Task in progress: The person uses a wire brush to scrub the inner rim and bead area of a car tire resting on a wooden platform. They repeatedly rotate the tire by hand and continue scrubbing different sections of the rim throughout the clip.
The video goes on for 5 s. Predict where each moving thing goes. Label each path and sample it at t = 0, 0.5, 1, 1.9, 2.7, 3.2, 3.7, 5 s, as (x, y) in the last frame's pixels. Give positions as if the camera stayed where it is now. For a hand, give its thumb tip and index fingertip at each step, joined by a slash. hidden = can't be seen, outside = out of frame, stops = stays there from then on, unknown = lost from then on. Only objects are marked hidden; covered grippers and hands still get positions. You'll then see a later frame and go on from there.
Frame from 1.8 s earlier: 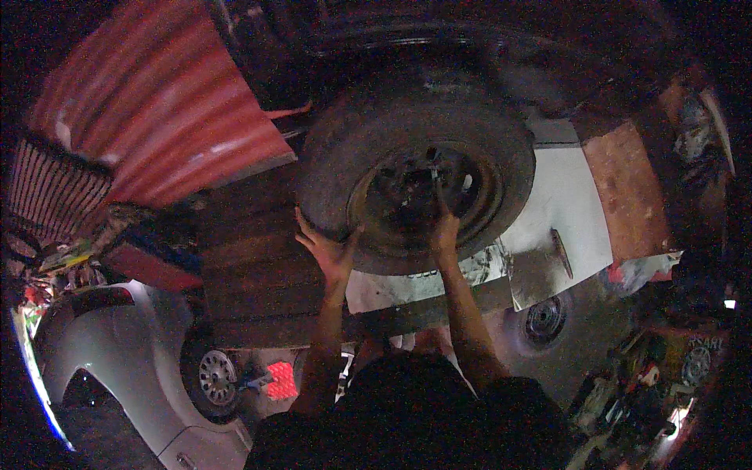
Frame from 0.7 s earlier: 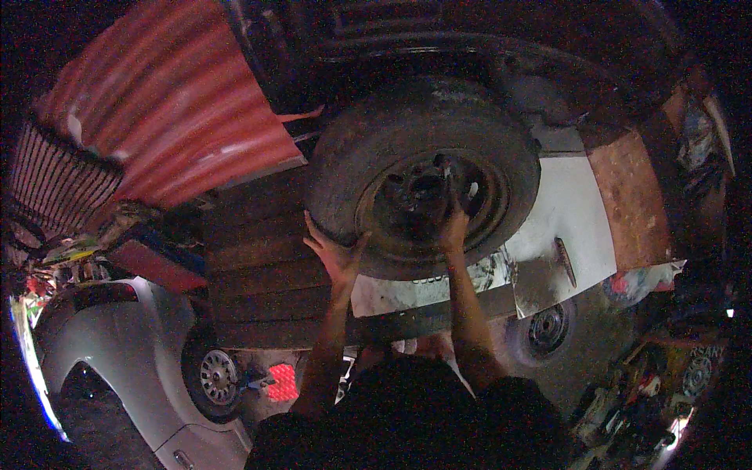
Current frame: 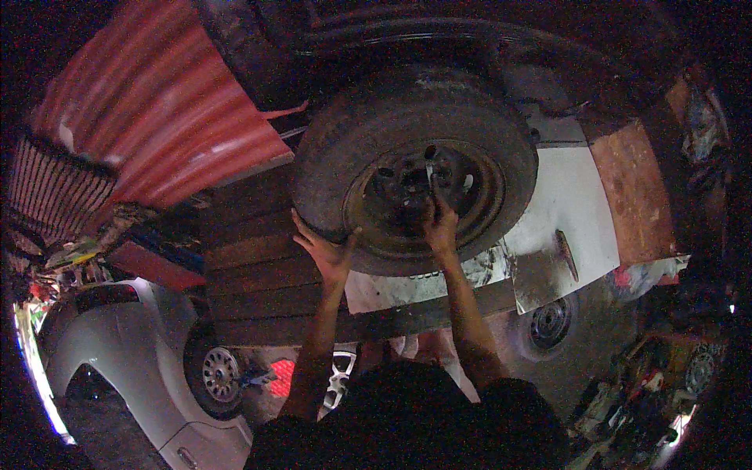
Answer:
small wire brush with dark handle: (432, 186) (417, 172) (432, 173) (457, 187) (461, 194) (471, 194) (463, 198) (454, 232)
left hand: (363, 231)/(293, 211) (360, 232)/(291, 214) (363, 231)/(298, 211) (361, 216)/(328, 193) (365, 211)/(331, 191) (361, 212)/(325, 191) (361, 214)/(325, 190) (362, 219)/(292, 202)
right hand: (430, 196)/(434, 180) (418, 181)/(421, 159) (427, 183)/(433, 165) (451, 210)/(456, 190) (451, 205)/(453, 206) (462, 212)/(467, 205) (453, 216)/(454, 218) (452, 245)/(453, 233)

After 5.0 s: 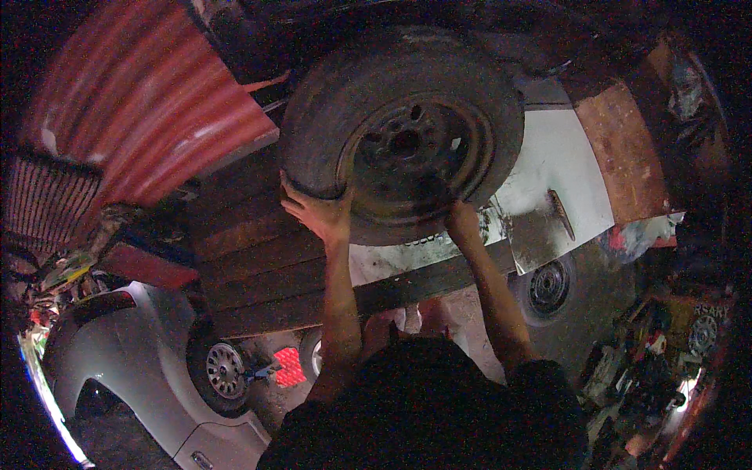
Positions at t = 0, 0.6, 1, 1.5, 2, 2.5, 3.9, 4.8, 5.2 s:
small wire brush with dark handle: (449, 196) (429, 204) (439, 194) (421, 197) (386, 193) (426, 223) (427, 190) (434, 194) (427, 204)
left hand: (355, 185)/(281, 174) (357, 187)/(286, 174) (361, 186)/(289, 171) (360, 182)/(284, 172) (357, 204)/(292, 186) (364, 226)/(321, 208) (363, 245)/(338, 221) (383, 248)/(387, 219) (401, 239)/(393, 209)
right hand: (448, 209)/(448, 198) (421, 222)/(424, 202) (428, 202)/(429, 192) (422, 212)/(427, 194) (383, 210)/(390, 193) (419, 228)/(418, 207) (420, 208)/(417, 194) stops

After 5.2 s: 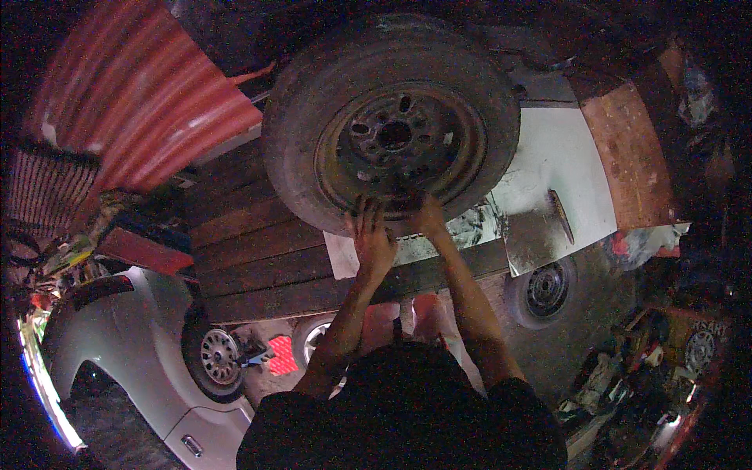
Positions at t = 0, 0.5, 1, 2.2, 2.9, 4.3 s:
small wire brush with dark handle: (421, 197) (483, 212) (474, 189) (488, 214) (429, 201) (430, 192)
left hand: (390, 232)/(383, 201) (419, 202)/(403, 173) (412, 208)/(393, 182) (406, 210)/(392, 182) (371, 222)/(363, 191) (376, 237)/(378, 206)
right hand: (414, 202)/(416, 186) (482, 223)/(483, 209) (477, 202)/(472, 188) (490, 225)/(488, 209) (432, 221)/(433, 201) (416, 210)/(420, 201)

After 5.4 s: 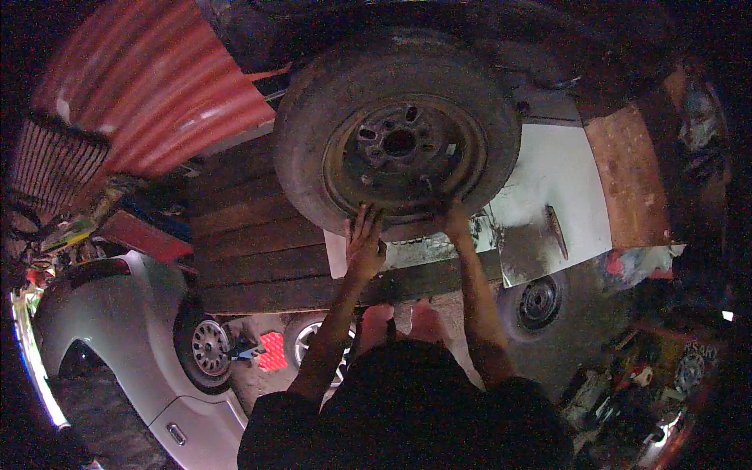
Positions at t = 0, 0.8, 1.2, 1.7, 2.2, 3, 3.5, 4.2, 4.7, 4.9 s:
small wire brush with dark handle: (436, 197) (430, 197) (436, 199) (410, 224) (438, 204) (459, 210) (431, 224) (435, 229) (491, 259) (534, 260)
left hand: (380, 241)/(385, 210) (362, 234)/(357, 205) (365, 242)/(368, 207) (365, 243)/(368, 208) (365, 250)/(367, 219) (369, 252)/(372, 221) (366, 256)/(376, 226) (376, 261)/(377, 229) (430, 270)/(430, 244) (474, 271)/(474, 247)
right hand: (429, 209)/(433, 198) (421, 219)/(425, 210) (437, 209)/(439, 197) (415, 233)/(415, 221) (436, 233)/(436, 220) (453, 237)/(452, 219) (441, 241)/(441, 223) (438, 244)/(438, 225) (491, 267)/(493, 265) (528, 268)/(530, 265)

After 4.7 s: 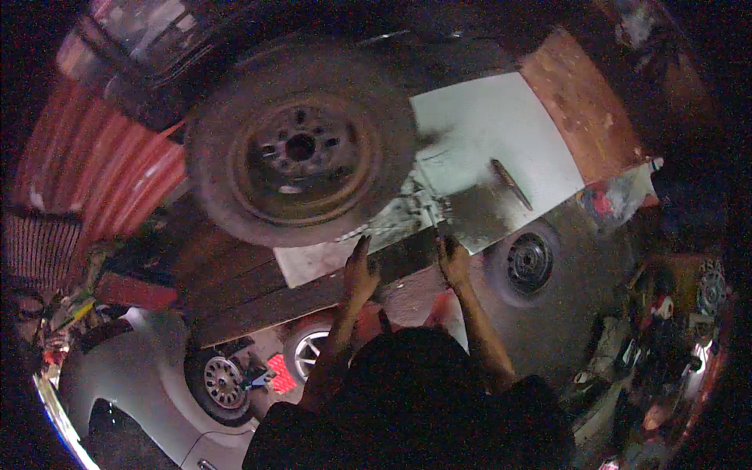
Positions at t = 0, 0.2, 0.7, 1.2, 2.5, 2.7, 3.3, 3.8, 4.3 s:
small wire brush with dark handle: (437, 233) (485, 220) (495, 208) (491, 194) (486, 204) stops
large wooden wire brush: (511, 184) (511, 184) (511, 184) (511, 184) (406, 163) (379, 133) (381, 146) (377, 179) (269, 204)
left hand: (375, 261)/(367, 236) (425, 249)/(418, 226) (470, 240)/(462, 224) (445, 251)/(434, 239) (292, 224)/(271, 191) (293, 229)/(275, 193) (287, 227)/(277, 198) (291, 231)/(269, 204) (231, 219)/(220, 208)
right hand: (441, 240)/(445, 238) (483, 230)/(487, 226) (503, 207)/(509, 193) (492, 193)/(493, 181) (419, 173)/(403, 156) (404, 163)/(389, 144) (397, 173)/(401, 171) (392, 189)/(386, 170) (290, 193)/(283, 203)

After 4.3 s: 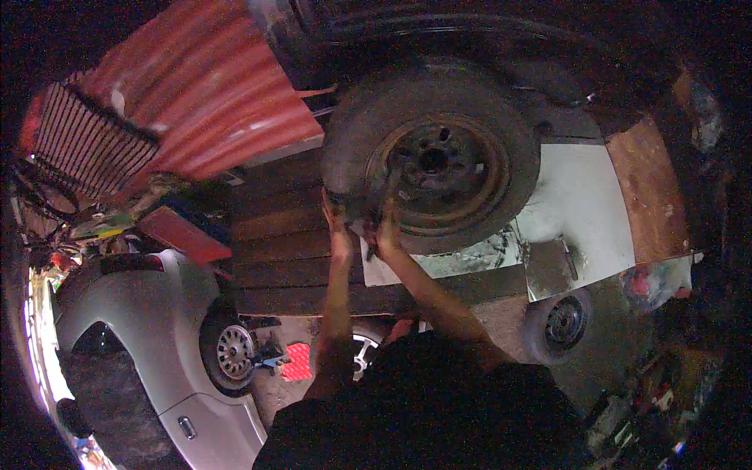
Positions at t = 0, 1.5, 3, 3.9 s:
large wooden wire brush: (384, 202) (398, 156) (477, 183) (460, 211)
left hand: (335, 204)/(320, 190) (396, 198)/(358, 160) (383, 224)/(367, 187) (383, 244)/(369, 208)
right hand: (397, 198)/(382, 205) (412, 171)/(391, 168) (477, 205)/(473, 178) (437, 206)/(450, 201)

